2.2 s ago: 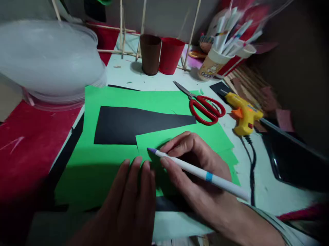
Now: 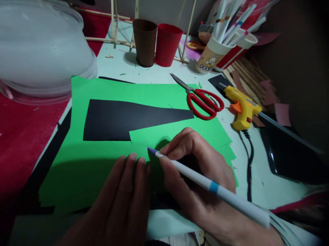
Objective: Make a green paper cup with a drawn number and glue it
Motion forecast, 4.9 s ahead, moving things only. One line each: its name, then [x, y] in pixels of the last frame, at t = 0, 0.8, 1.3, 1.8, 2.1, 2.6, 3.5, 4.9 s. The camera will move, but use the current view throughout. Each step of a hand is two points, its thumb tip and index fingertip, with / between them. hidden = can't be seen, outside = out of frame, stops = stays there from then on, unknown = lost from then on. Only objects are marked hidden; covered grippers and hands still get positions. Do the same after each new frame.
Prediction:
white double-ended marker with purple and blue tips: [194, 176] [191, 182] [217, 148] [201, 136] [194, 146] [190, 152] [187, 151] [200, 159]
white marker cap: [243, 205] [241, 204] [265, 153] [241, 138] [234, 147] [230, 158] [224, 162] [244, 171]
left hand: [144, 209]/[153, 173] [146, 213]/[153, 170] [132, 205]/[154, 172] [139, 210]/[154, 170] [137, 206]/[154, 171] [141, 209]/[155, 172] [140, 206]/[155, 172] unknown
right hand: [163, 160]/[173, 168] [158, 170]/[168, 176] [187, 140]/[193, 136] [169, 135]/[175, 137] [157, 146]/[173, 152] [155, 151]/[167, 154] [159, 153]/[168, 153] [165, 153]/[174, 160]

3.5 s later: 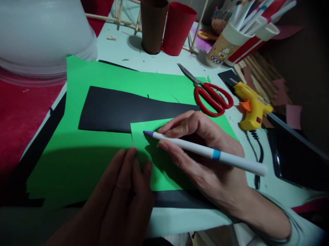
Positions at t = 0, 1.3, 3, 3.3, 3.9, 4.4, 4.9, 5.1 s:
white double-ended marker with purple and blue tips: [196, 148] [212, 158] [215, 160] [220, 164] [223, 178] [216, 183] [204, 178] [203, 177]
white marker cap: [243, 163] hidden hidden hidden hidden hidden hidden [264, 196]
right hand: [163, 148]/[174, 148] [170, 149]/[181, 157] [173, 146]/[184, 158] [180, 147]/[188, 162] [178, 161]/[194, 179] [172, 173]/[186, 189] [161, 173]/[170, 179] [160, 172]/[170, 175]

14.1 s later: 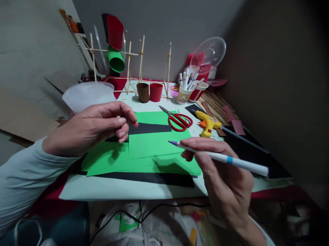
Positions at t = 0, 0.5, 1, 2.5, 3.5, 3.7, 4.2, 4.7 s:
white double-ended marker with purple and blue tips: [212, 155] [201, 131] [185, 126] [152, 142] [155, 139] [161, 126] [175, 113] [173, 119]
white marker cap: [250, 166] [231, 121] [208, 112] [138, 126] [135, 123] [141, 128] [141, 127] [138, 130]
left hand: [131, 120]/[135, 123] [137, 118]/[140, 119] [145, 119]/[139, 133] [141, 118]/[136, 133] [137, 112]/[136, 126] [145, 122]/[144, 131] [144, 120]/[146, 128] [145, 123]/[144, 135]
right hand: [197, 154]/[191, 146] [194, 130]/[192, 130] [178, 126]/[176, 131] [142, 143]/[155, 155] [144, 142]/[163, 152] [153, 130]/[158, 138] [167, 117]/[165, 115] [163, 124]/[159, 119]

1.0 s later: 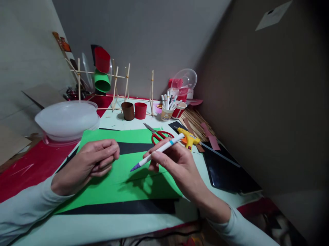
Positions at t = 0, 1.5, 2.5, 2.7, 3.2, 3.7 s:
white double-ended marker with purple and blue tips: [159, 151] [128, 169] [132, 164] [138, 151] [149, 139] [148, 145]
white marker cap: [178, 138] [114, 152] [113, 147] [119, 153] [119, 151] [116, 154]
left hand: [123, 143]/[118, 157] [119, 143]/[113, 159] [115, 136]/[115, 150] [123, 146]/[122, 155] [124, 143]/[125, 151] [124, 146]/[122, 159]
right hand: [151, 152]/[152, 155] [115, 171]/[131, 183] [119, 169]/[140, 178] [129, 156]/[135, 163] [143, 142]/[140, 141] [140, 148]/[134, 145]

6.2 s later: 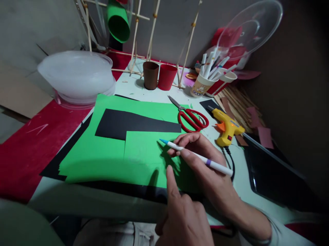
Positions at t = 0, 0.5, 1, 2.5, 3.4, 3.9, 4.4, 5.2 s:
white double-ended marker with purple and blue tips: [194, 156] [202, 152] [191, 162] [188, 156] [185, 155] [189, 157] [189, 158] [185, 158]
white marker cap: [222, 169] [232, 162] [220, 175] [213, 169] [210, 171] [214, 170] [214, 171] [208, 172]
left hand: [179, 215]/[189, 225] [180, 200]/[189, 214] [177, 187]/[184, 175] [179, 190]/[172, 189] unknown
right hand: [180, 147]/[181, 149] [182, 142]/[187, 148] [173, 154]/[177, 156] [173, 149]/[175, 151] [175, 148]/[173, 153] [174, 150]/[175, 152] [174, 151]/[175, 154] [170, 155]/[172, 153]

